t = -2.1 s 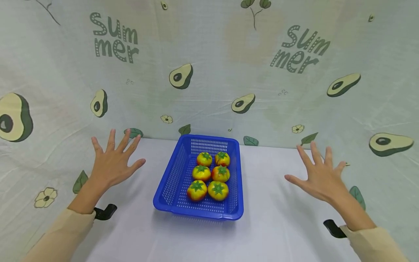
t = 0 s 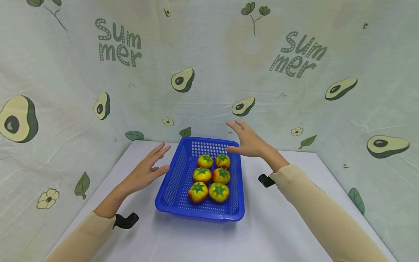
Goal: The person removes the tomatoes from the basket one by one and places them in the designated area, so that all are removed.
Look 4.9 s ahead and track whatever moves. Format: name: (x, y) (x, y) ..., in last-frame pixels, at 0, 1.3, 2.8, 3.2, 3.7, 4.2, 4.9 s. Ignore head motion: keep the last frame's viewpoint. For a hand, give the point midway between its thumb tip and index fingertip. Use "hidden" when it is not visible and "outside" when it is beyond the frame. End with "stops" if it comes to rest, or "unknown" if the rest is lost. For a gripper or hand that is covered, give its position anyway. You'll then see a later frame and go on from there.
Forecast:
yellow-red tomato with green top: (206, 162) (206, 162) (204, 161) (204, 161) (204, 161) (207, 154) (226, 146)
left hand: (168, 158) (172, 175) (171, 178) stops
right hand: (228, 136) (207, 150) (202, 161) (201, 163) (201, 164) (203, 156) (224, 147)

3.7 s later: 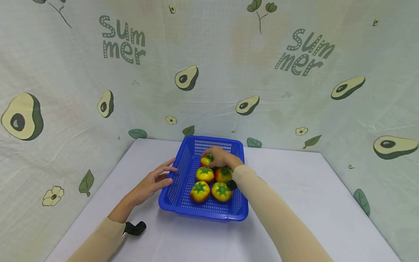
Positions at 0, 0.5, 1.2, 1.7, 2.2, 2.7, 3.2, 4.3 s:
yellow-red tomato with green top: (208, 160) (210, 154) (231, 146) (255, 147) (268, 152) (271, 158) (269, 163) (265, 169)
right hand: (205, 163) (207, 155) (228, 146) (252, 147) (267, 153) (269, 159) (267, 165) (264, 170)

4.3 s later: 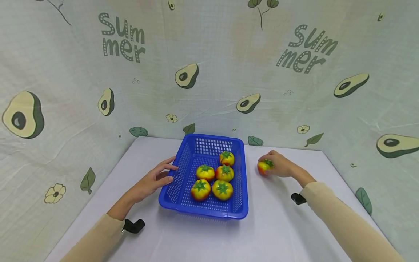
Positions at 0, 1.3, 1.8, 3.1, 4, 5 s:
right hand: (264, 169) (264, 168) (262, 159) (232, 148) (223, 159) (224, 164)

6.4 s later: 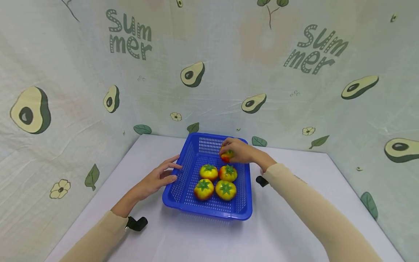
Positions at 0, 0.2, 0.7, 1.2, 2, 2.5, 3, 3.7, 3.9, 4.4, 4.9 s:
yellow-red tomato with green top: (228, 156) (230, 154) (245, 150) (261, 151) (287, 159) (297, 164) (298, 168) (296, 172) stops
right hand: (225, 160) (229, 157) (243, 154) (259, 155) (284, 162) (294, 169) (296, 172) (294, 176) stops

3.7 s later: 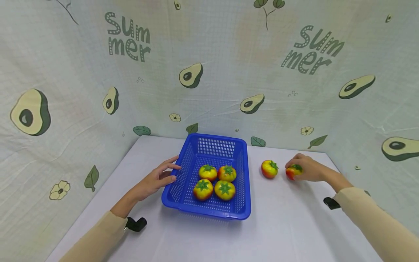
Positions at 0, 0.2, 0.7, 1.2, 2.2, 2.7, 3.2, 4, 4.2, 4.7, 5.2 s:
right hand: (293, 175) (293, 176) (292, 177) (291, 177) (289, 173) (270, 165) (242, 160) (211, 165) (208, 168) (205, 173) (205, 177)

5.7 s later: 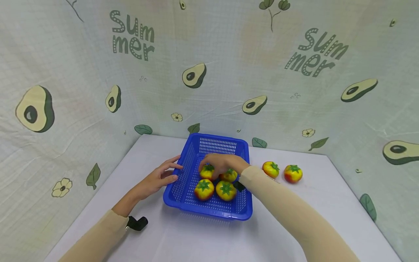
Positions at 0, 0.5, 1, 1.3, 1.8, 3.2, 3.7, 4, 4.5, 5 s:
yellow-red tomato with green top: (208, 172) (211, 167) (224, 157) (236, 154) (261, 150) (306, 162) (315, 168) (317, 171) (317, 174) (316, 175)
right hand: (205, 177) (209, 171) (222, 161) (235, 157) (259, 154) (304, 166) (313, 171) (317, 174) (318, 178) (317, 180)

